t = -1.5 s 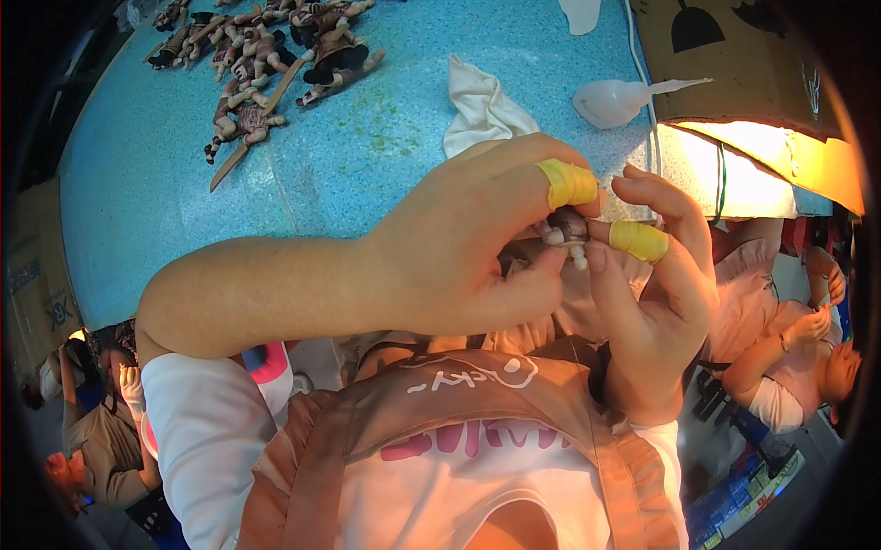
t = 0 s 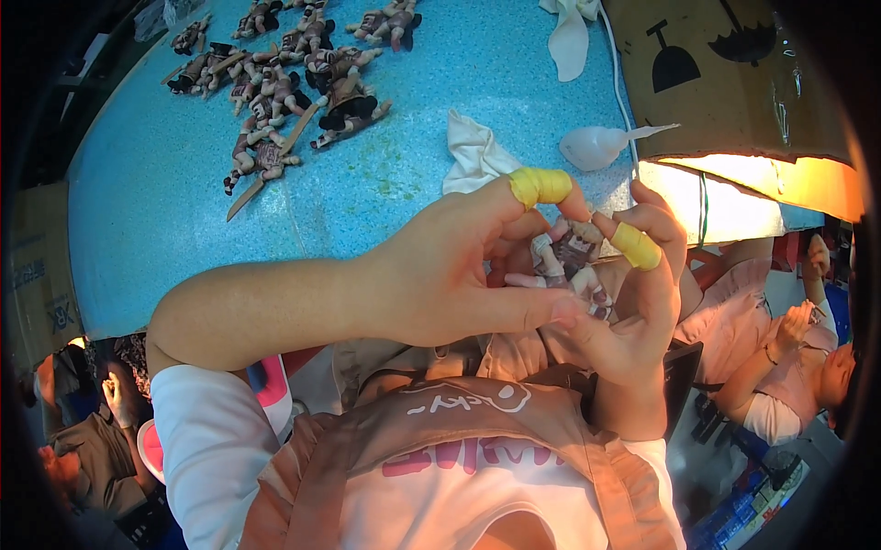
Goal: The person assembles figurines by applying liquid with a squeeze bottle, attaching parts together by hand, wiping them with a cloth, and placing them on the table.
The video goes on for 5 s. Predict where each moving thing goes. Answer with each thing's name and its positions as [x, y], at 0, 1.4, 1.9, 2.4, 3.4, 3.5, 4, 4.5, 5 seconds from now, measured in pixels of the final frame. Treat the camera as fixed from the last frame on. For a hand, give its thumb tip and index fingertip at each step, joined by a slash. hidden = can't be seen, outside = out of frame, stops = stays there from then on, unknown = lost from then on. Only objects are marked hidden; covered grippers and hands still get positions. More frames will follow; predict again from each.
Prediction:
brown warrior figurine with sword: [570, 258] [556, 211] [539, 241] [533, 244] [483, 253] [481, 260] [653, 371] hidden hidden
white wiping cloth: [476, 154] [529, 309] [656, 265] [585, 244] [543, 174] stops
left hand: [548, 313]/[575, 213] [546, 267]/[566, 184] [527, 276]/[564, 220] [530, 287]/[569, 190] [456, 290]/[495, 170] [442, 303]/[481, 178] [517, 337]/[561, 259] [451, 162]/[446, 83] [316, 142]/[279, 102]
right hand: [547, 315]/[596, 219] [546, 282]/[524, 245] [665, 284]/[664, 232] [602, 275]/[589, 242] [521, 291]/[553, 282] [517, 301]/[547, 297] [655, 385]/[658, 375] [649, 307]/[658, 286] [562, 152]/[604, 95]

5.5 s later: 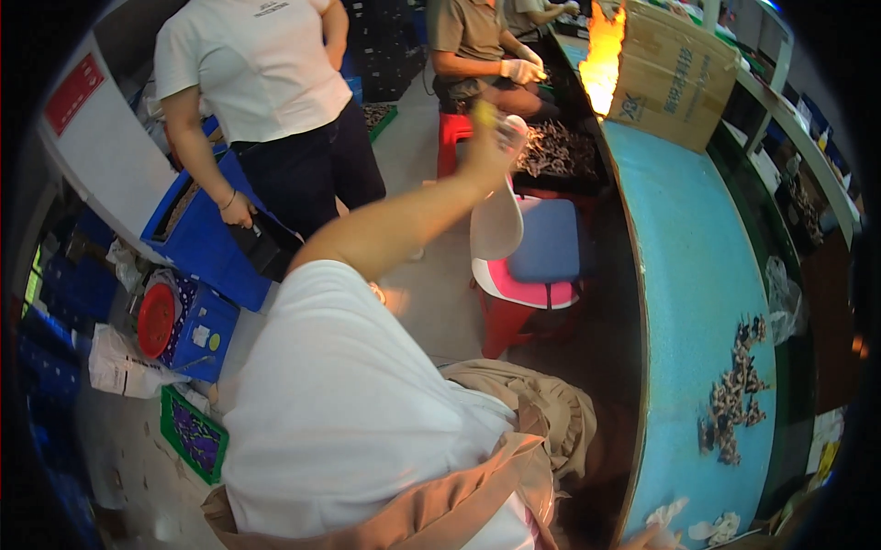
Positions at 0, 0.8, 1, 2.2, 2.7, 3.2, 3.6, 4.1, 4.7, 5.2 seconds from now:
brown warrior figurine with sword: [512, 137] hidden hidden [699, 479] [690, 511] [698, 497] stops
left hand: [520, 145]/[495, 108] [257, 150]/[221, 181] [273, 127]/[240, 160] [695, 501]/[681, 504] [656, 526]/[661, 526] [654, 522]/[670, 520] stops
right hand: [658, 519]/[669, 537] [657, 521]/[662, 544] [659, 521]/[663, 541] [647, 531]/outside outside outside outside outside outside outside

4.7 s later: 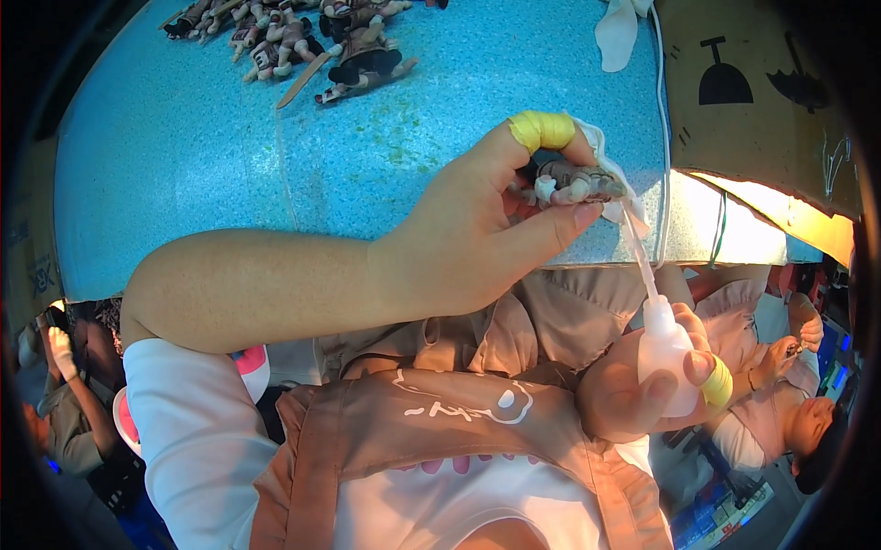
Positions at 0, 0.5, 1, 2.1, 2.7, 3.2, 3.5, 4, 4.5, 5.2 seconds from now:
brown warrior figurine with sword: [570, 184] [570, 184] [568, 178] [552, 201] [583, 230] [584, 232] [585, 234] [583, 237] [590, 256] [607, 245]
translucent squeeze bottle: [666, 357] [663, 357] [697, 242] [645, 139] stops
small beige figurine neck piece: hidden hidden hidden hidden [641, 245] [630, 247] [636, 248] [617, 251] hidden hidden
left hand: [575, 222]/[588, 161] [573, 220]/[584, 156] [575, 213]/[579, 146] [549, 218]/[550, 160] [573, 260]/[596, 209] [578, 264]/[598, 216] [583, 265]/[602, 214] [576, 267]/[605, 215] [566, 270]/[608, 229] [597, 274]/[614, 201]
right hand: [656, 368]/[691, 361] [647, 369]/[687, 361] [670, 243]/[698, 218] [713, 108]/[714, 108] [642, 260]/[669, 247] [617, 255]/[662, 247] [626, 264]/[660, 257] [609, 265]/[640, 267] [611, 269]/[629, 254] [575, 295]/[648, 221]

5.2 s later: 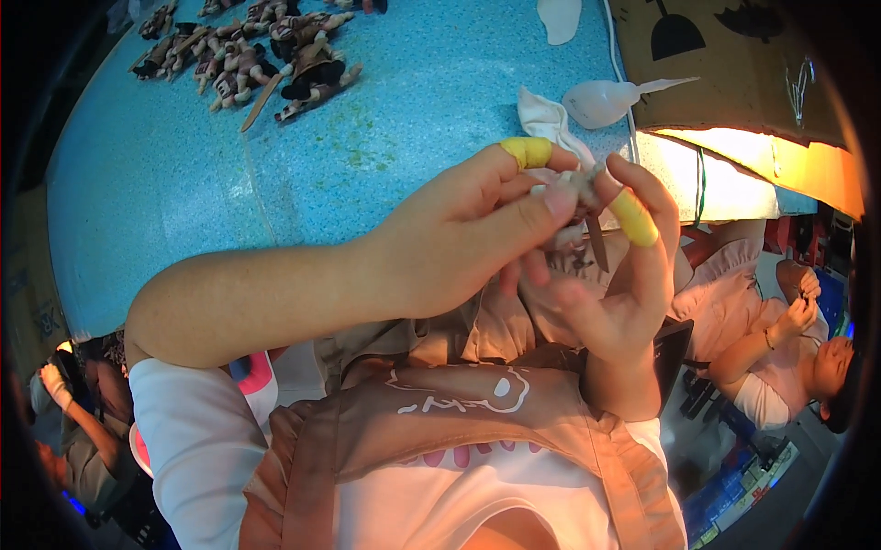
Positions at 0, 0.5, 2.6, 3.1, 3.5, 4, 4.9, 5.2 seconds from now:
brown warrior figurine with sword: [571, 213] [572, 228] [569, 236] [543, 236] [618, 278] hidden hidden hidden
brown warrior figurine with sword: outside outside outside outside outside outside [486, 71] [542, 124]
translucent squeeze bottle: [600, 103] [600, 103] [600, 103] [600, 103] [600, 103] [600, 103] [583, 182] [697, 232]
left hand: [563, 244]/[575, 169] [558, 281]/[573, 170] [567, 261]/[576, 135] [543, 257]/[577, 162] [568, 322]/[607, 172] [376, 16]/outside [483, 101]/[467, 28] [529, 159]/[544, 97]
right hand: [546, 269]/[608, 182] [548, 288]/[599, 185] [556, 269]/[602, 213] [544, 268]/[578, 217] [618, 304]/[652, 261] [663, 319]/[675, 296] [590, 202]/[595, 156] [690, 263]/[703, 197]

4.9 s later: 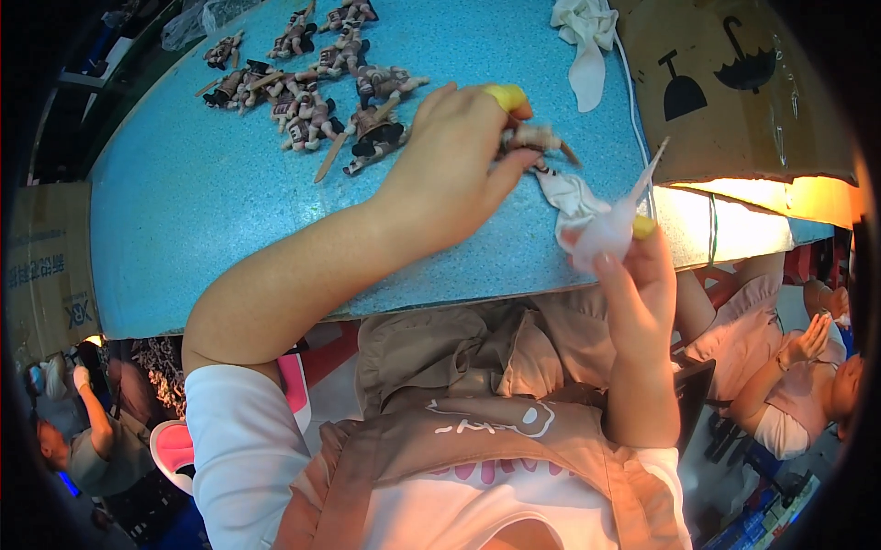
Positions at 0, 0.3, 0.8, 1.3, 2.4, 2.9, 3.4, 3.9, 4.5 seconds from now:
brown warrior figurine with sword: [530, 142] [574, 192] [572, 215] [575, 218] [577, 218] [577, 214] [574, 198] [545, 210] [579, 238]
translucent squeeze bottle: [606, 236] [697, 271] [646, 360] [646, 359] [663, 342] [654, 344] [654, 240] [640, 218] [621, 191]
left hand: [527, 166]/[514, 101] [564, 218]/[576, 167] [575, 251]/[578, 194] [573, 253]/[578, 195] [553, 242]/[577, 182] [553, 242]/[568, 188] [565, 229]/[573, 168] [533, 225]/[534, 172] [562, 250]/[570, 203]
right hand: [612, 252]/[617, 212] [695, 299]/[707, 241] [656, 392]/[686, 364] [659, 389]/[681, 370] [672, 376]/[689, 361] [661, 385]/[685, 359] [642, 255]/[658, 229] [694, 199]/[708, 199] [737, 204]/[738, 194]

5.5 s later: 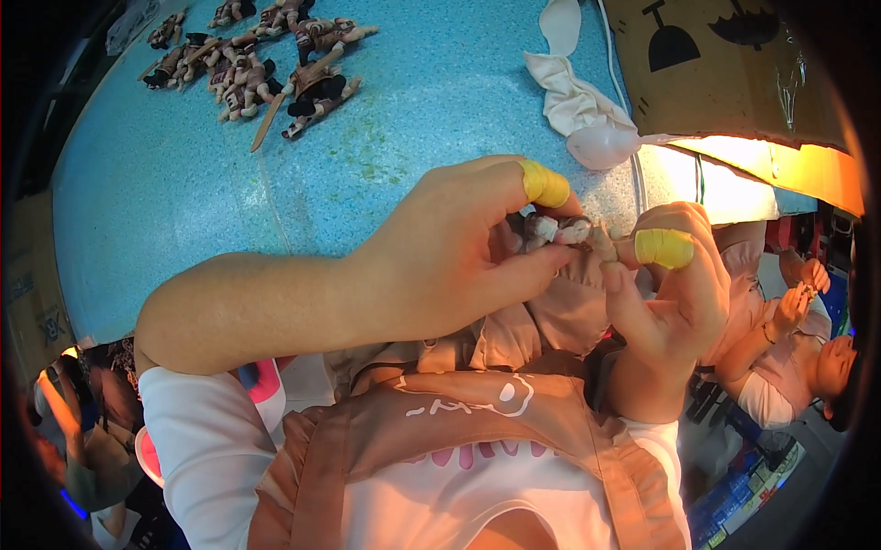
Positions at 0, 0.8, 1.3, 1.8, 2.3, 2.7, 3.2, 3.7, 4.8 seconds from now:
brown warrior figurine with sword: [553, 231] [562, 239] [553, 248] [580, 227] [582, 243] [582, 252] [585, 229] [555, 236] [556, 206]
white wiping cloth: [573, 96] [573, 96] [573, 96] [573, 96] [573, 96] [573, 96] [573, 96] [573, 96] [615, 107]
left hand: [546, 261]/[567, 210] [533, 259]/[581, 209] [520, 255]/[570, 208] [564, 270]/[582, 158] [556, 306]/[582, 185] [557, 318]/[584, 198] [563, 268]/[581, 138] [540, 259]/[585, 169] [529, 244]/[581, 137]
right hand: [601, 255]/[629, 249] [589, 261]/[601, 231] [571, 255]/[587, 233] [562, 266]/[622, 181] [565, 302]/[604, 186] [564, 321]/[601, 201] [564, 267]/[619, 204] [550, 264]/[585, 214] [627, 163]/[634, 159]

